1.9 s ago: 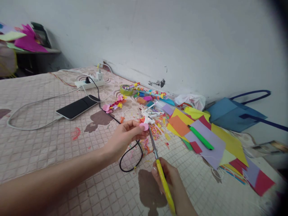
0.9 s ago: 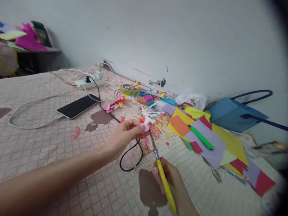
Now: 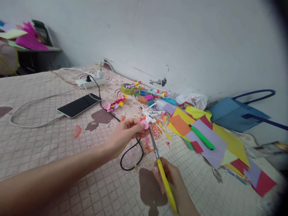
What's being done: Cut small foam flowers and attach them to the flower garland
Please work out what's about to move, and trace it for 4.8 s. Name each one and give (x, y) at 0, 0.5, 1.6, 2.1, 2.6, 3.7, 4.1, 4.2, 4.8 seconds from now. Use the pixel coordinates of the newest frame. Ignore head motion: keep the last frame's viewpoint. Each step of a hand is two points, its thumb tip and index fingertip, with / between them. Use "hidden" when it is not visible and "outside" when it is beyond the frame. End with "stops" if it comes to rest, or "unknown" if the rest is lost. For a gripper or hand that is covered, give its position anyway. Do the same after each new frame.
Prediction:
right hand: (151, 166)/(156, 174) (151, 168)/(156, 174) (152, 168)/(156, 175) (151, 168)/(155, 176) (152, 170)/(156, 176) stops

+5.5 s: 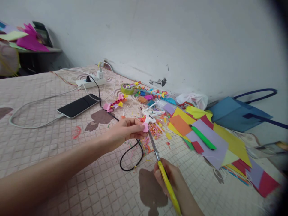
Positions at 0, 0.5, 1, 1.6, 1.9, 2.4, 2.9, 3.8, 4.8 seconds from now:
left hand: (147, 128)/(143, 130) (149, 128)/(144, 131) (149, 128)/(144, 132) (149, 129)/(144, 134) stops

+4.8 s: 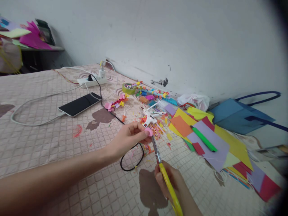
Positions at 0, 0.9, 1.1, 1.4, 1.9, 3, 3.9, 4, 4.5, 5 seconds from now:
right hand: (154, 171)/(157, 179) (153, 170)/(158, 178) (154, 170)/(158, 179) (153, 170)/(157, 178) (155, 170)/(157, 178) (163, 168)/(156, 177) (155, 169)/(160, 180) (156, 170)/(160, 179) (154, 169)/(160, 179) (159, 169)/(160, 177)

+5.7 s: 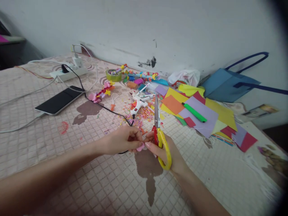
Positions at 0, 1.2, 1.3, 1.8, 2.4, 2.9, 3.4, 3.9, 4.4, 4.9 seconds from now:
yellow and red handled scissors: (158, 130) (163, 128) (167, 127) (171, 126) (167, 127) (167, 127) (152, 140) (150, 141) (162, 134) (166, 129)
small pink foam piece: (140, 147) (146, 140) (147, 138) (150, 135) (149, 138) (147, 132) (137, 114) (134, 112) (142, 126) (147, 139)
left hand: (145, 146)/(141, 147) (146, 129)/(143, 132) (141, 120)/(139, 120) (152, 136)/(148, 140) (151, 137)/(147, 141) (149, 132)/(145, 136) (138, 114)/(136, 120) (136, 113)/(134, 119) (145, 125)/(140, 130) (150, 137)/(147, 142)
right hand: (146, 144)/(147, 139) (149, 139)/(151, 135) (152, 137)/(154, 134) (154, 133)/(157, 132) (151, 135)/(154, 133) (156, 131)/(154, 137) (144, 144)/(149, 151) (143, 146)/(147, 152) (148, 139)/(149, 142) (149, 137)/(152, 135)

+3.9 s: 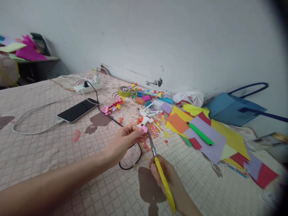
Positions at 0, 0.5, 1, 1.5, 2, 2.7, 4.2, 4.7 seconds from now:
yellow and red handled scissors: (156, 160) (168, 153) (172, 148) (172, 148) (172, 149) (173, 153) (171, 148) (172, 148)
small pink foam piece: (144, 129) (149, 143) (153, 156) (154, 157) (154, 157) (155, 156) (154, 156) (152, 148)
left hand: (145, 130)/(143, 135) (152, 143)/(147, 147) (157, 155)/(153, 160) (156, 156)/(152, 159) (156, 156)/(153, 158) (156, 157)/(153, 158) (157, 156)/(152, 161) (155, 149)/(150, 153)
right hand: (148, 163)/(152, 170) (155, 157)/(155, 160) (156, 155)/(158, 153) (156, 154)/(158, 153) (156, 155)/(159, 153) (158, 156)/(160, 154) (157, 156)/(158, 153) (162, 151)/(158, 157)

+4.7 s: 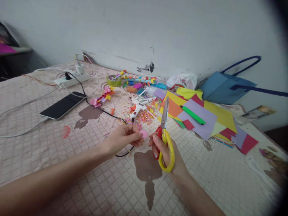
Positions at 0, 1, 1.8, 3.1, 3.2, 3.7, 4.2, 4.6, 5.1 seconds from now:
yellow and red handled scissors: (163, 131) (147, 145) (147, 144) (151, 144) stops
small pink foam piece: (144, 134) (131, 115) (131, 116) (132, 115) stops
left hand: (146, 134)/(142, 139) (133, 116)/(131, 122) stops
right hand: (153, 135)/(151, 142) (139, 147)/(143, 156) (140, 148)/(143, 154) (143, 149)/(150, 155) (143, 149)/(151, 156) (146, 149)/(152, 157) (144, 151)/(151, 159) (144, 149)/(152, 157) (145, 149)/(152, 156)

